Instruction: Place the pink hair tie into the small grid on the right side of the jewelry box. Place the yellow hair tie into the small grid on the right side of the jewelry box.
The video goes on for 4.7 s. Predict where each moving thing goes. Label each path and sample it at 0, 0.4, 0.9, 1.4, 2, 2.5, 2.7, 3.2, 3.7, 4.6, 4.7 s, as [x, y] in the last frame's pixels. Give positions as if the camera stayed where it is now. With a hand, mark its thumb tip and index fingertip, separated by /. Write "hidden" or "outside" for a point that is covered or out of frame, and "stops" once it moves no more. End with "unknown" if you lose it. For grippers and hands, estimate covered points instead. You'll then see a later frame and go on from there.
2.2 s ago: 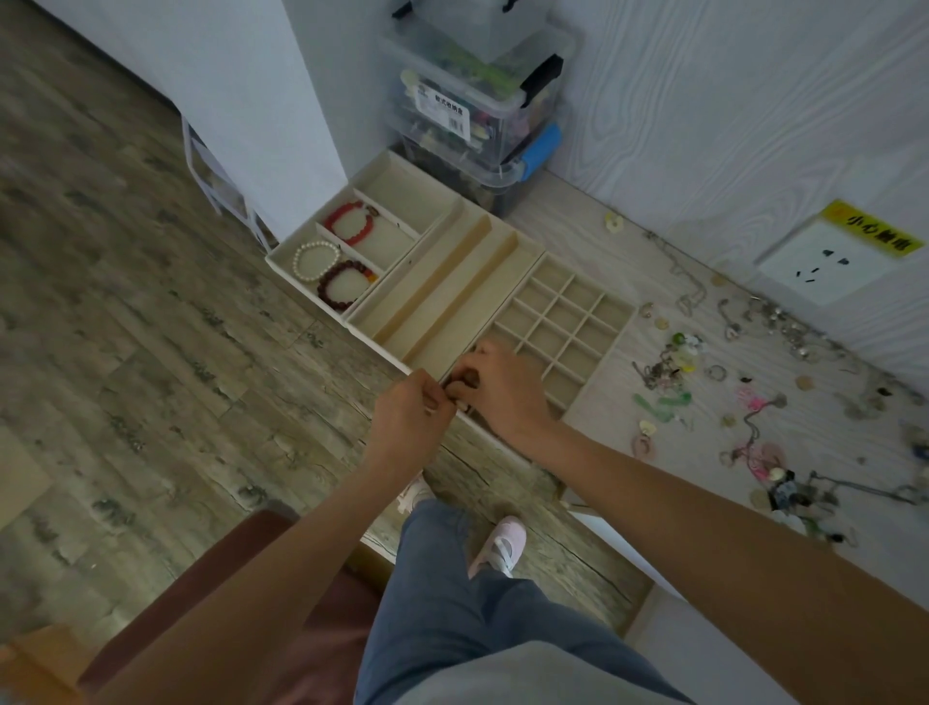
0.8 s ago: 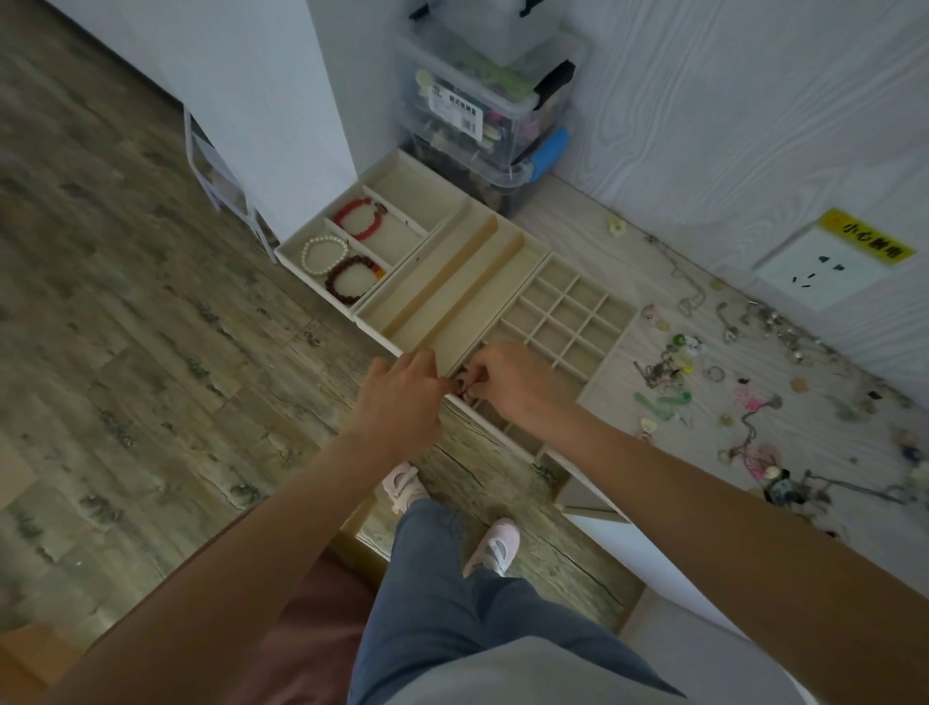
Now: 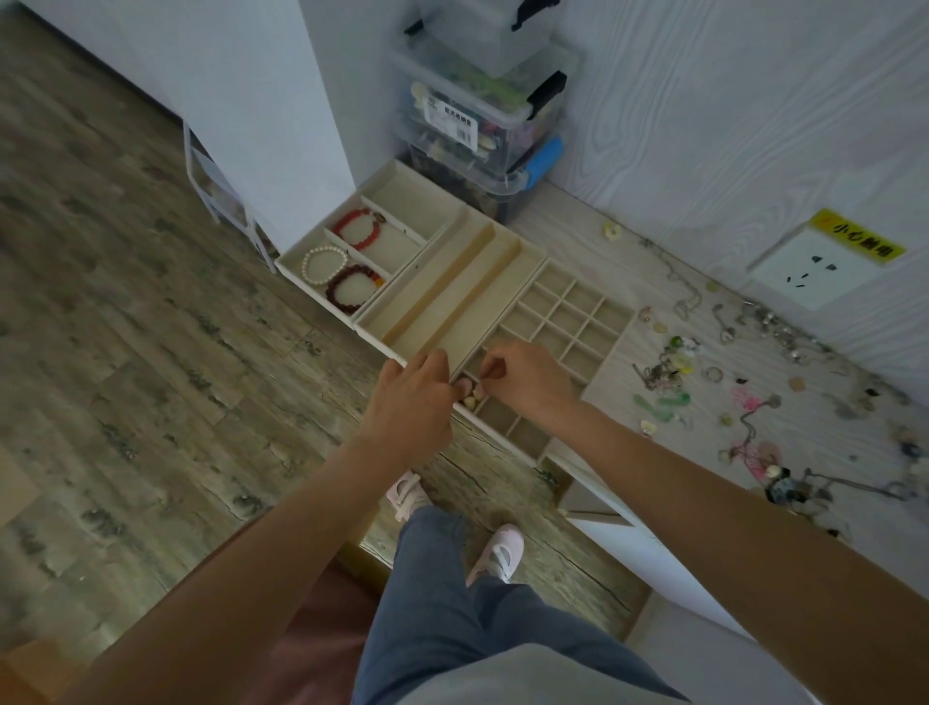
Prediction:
yellow bead hair tie: [682, 366] [682, 366] hidden hidden [707, 373] [564, 344] [521, 353] hidden hidden hidden hidden
left hand: [441, 398]/[467, 376] [537, 362]/[555, 348] [675, 375]/[698, 352] [663, 398]/[699, 384] [703, 375]/[722, 365] [500, 319]/[524, 314] [444, 347]/[488, 325] [434, 353]/[486, 331] [427, 351]/[487, 329] [440, 354]/[493, 333] [445, 348]/[495, 330]
right hand: [480, 382]/[478, 377] [602, 361]/[592, 367] [724, 444]/[756, 393] [737, 451]/[765, 403] [722, 380]/[717, 375] [570, 350]/[575, 344] [522, 350]/[529, 353] [485, 358]/[496, 368] [480, 349]/[490, 366] [481, 362]/[485, 359] [479, 358]/[483, 357]

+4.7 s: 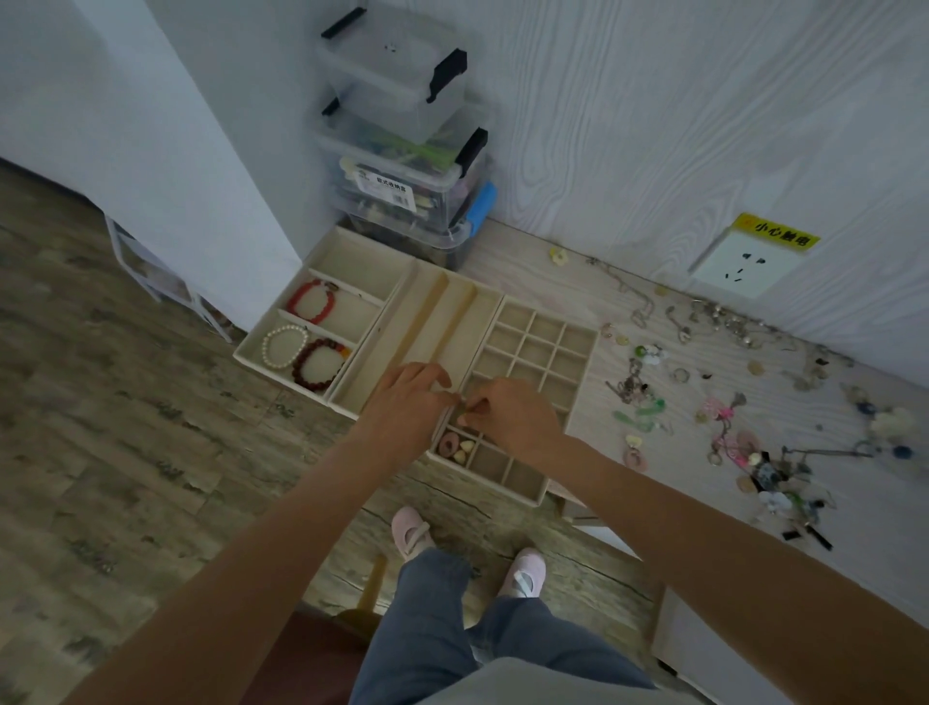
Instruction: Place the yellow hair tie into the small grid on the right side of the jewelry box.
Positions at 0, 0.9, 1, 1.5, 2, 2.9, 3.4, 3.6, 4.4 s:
yellow bead hair tie: [557, 256] [535, 313] [532, 321] [515, 364] [482, 411] [475, 417] [471, 420] [473, 419] [478, 416]
left hand: [425, 411]/[469, 381] [496, 333]/[511, 282] [498, 333]/[511, 283] [467, 373]/[476, 367] [467, 414]/[477, 402] stops
right hand: [460, 412]/[463, 407] [557, 280]/[551, 270] [567, 286]/[552, 281] [495, 376]/[498, 368] [478, 403]/[476, 399] [478, 410]/[471, 418] [476, 410]/[473, 416] [483, 410]/[479, 413] [482, 411]/[476, 409]

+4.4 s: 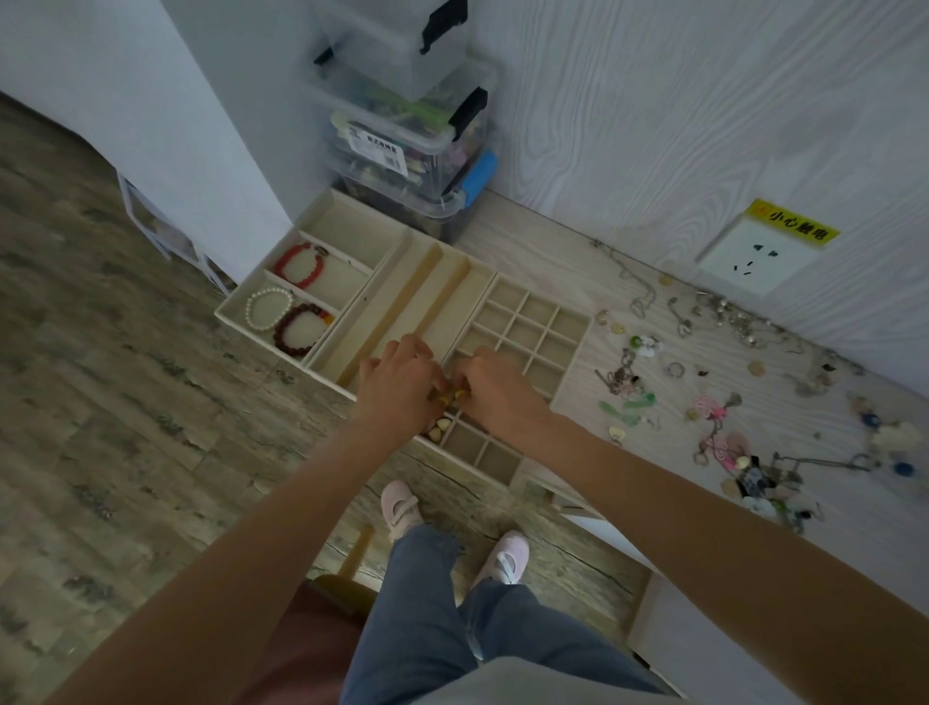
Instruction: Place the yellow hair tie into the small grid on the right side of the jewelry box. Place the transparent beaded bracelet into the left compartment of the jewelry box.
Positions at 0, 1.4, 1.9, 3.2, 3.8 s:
transparent beaded bracelet: [750, 568] [750, 568] [750, 568] [750, 568] [791, 447]
left hand: [444, 395]/[452, 383] [443, 390]/[446, 389] [438, 393]/[449, 383] [745, 523]/[723, 522] [764, 415]/[765, 418]
right hand: [462, 389]/[456, 387] [462, 391]/[459, 386] [463, 392]/[458, 387] [795, 556]/[786, 558] [811, 414]/[816, 422]

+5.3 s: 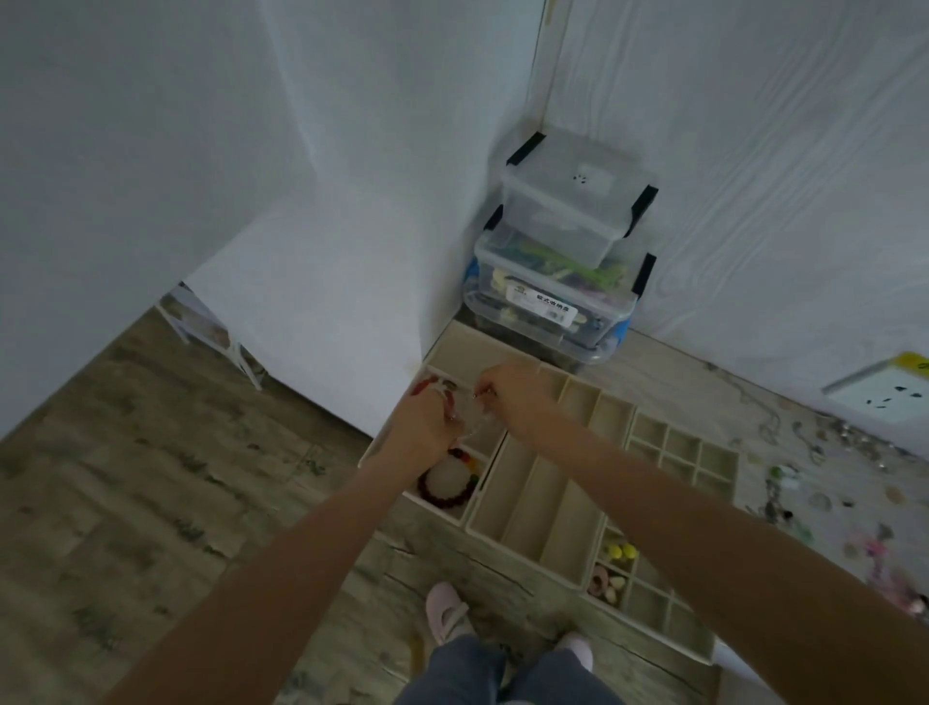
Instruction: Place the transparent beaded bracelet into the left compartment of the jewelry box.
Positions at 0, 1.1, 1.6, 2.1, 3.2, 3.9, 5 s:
left hand: [457, 414]/[452, 421] [438, 431]/[474, 405] [447, 422]/[471, 396] [428, 468]/[460, 431] [456, 407]/[470, 394] [438, 439]/[467, 413] [453, 423]/[472, 399]
right hand: [487, 391]/[477, 389] [492, 402]/[486, 404] [485, 413]/[476, 403] [488, 398]/[498, 397] [492, 404]/[502, 397] [500, 403]/[498, 394] [499, 427]/[493, 420]

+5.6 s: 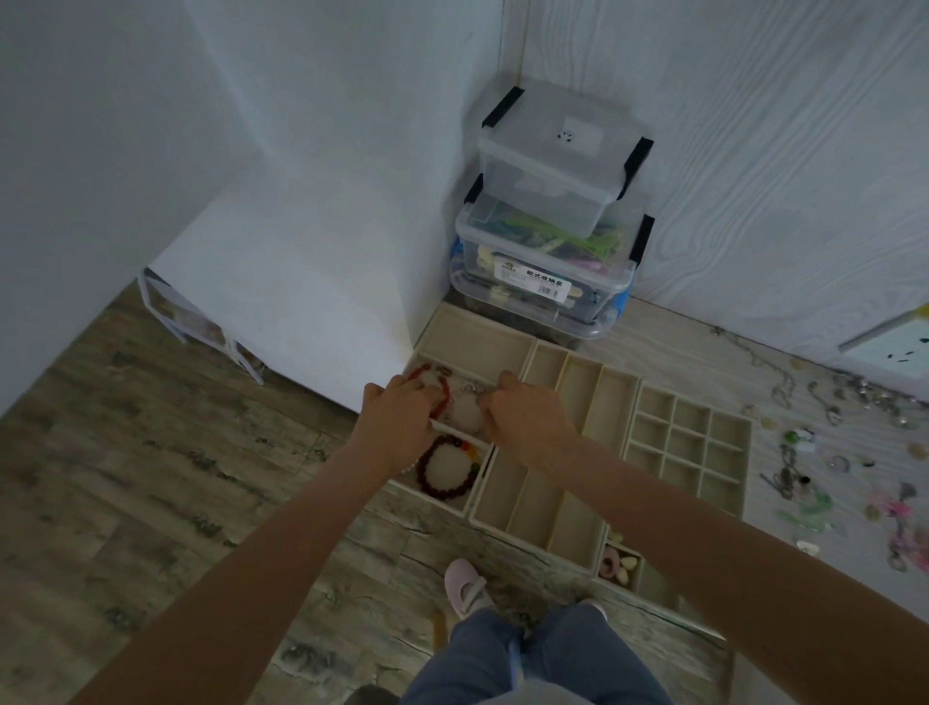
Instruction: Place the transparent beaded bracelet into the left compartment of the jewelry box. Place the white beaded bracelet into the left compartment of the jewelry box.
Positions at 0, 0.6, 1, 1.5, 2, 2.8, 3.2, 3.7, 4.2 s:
white translucent beaded bracelet: hidden hidden hidden hidden hidden outside outside outside [684, 377]
left hand: [425, 413]/[440, 390] [428, 408]/[444, 388] [511, 389]/[520, 365] [793, 463]/[811, 432] outside outside outside outside [656, 358]/[686, 338]
right hand: [492, 412]/[487, 404] [487, 410]/[482, 395] [562, 410]/[549, 392] [839, 493]/[852, 448] outside outside outside outside [689, 377]/[675, 357]

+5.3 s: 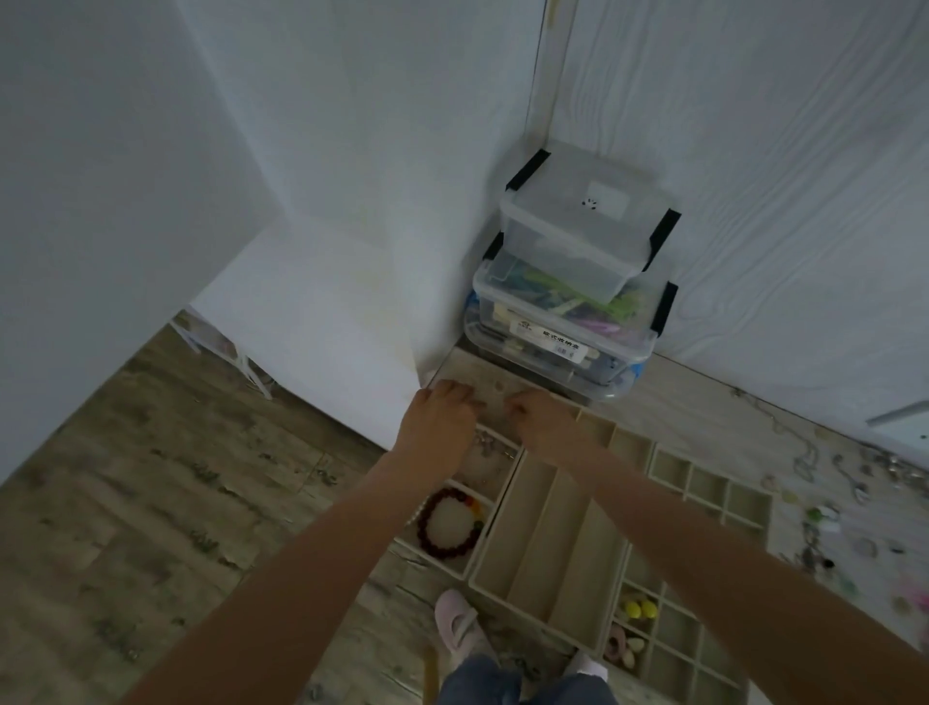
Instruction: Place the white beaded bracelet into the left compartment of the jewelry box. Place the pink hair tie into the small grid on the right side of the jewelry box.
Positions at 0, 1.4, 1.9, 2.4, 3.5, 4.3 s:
white translucent beaded bracelet: [493, 400] [466, 394] [469, 396] hidden [561, 426] [561, 426]
left hand: [466, 430]/[482, 426] [430, 455]/[438, 441] [455, 421]/[474, 404] [483, 417]/[504, 387] [830, 532]/[852, 506] [850, 519]/[846, 518]
right hand: [517, 410]/[506, 428] [491, 420]/[484, 392] [485, 426]/[475, 392] [526, 429]/[508, 378] [871, 581]/[856, 526] [852, 601]/[850, 586]

